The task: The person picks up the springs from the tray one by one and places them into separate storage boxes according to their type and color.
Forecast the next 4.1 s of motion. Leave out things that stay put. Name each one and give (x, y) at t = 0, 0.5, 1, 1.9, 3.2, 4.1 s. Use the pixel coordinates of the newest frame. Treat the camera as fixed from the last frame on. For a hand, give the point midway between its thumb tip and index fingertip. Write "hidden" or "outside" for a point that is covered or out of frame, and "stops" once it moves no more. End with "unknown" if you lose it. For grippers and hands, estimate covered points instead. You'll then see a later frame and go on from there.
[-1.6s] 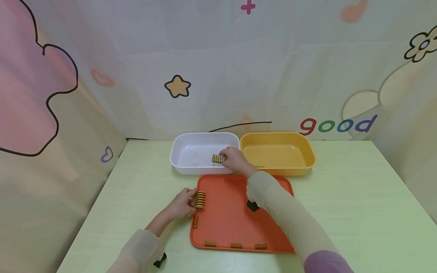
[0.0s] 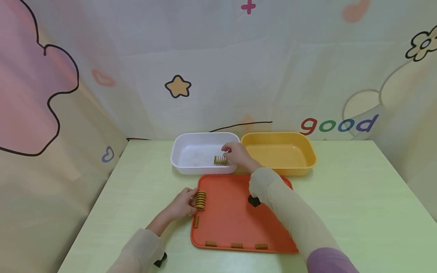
right hand: (225, 152) (225, 156) (218, 168) (213, 187) (209, 195) (212, 185)

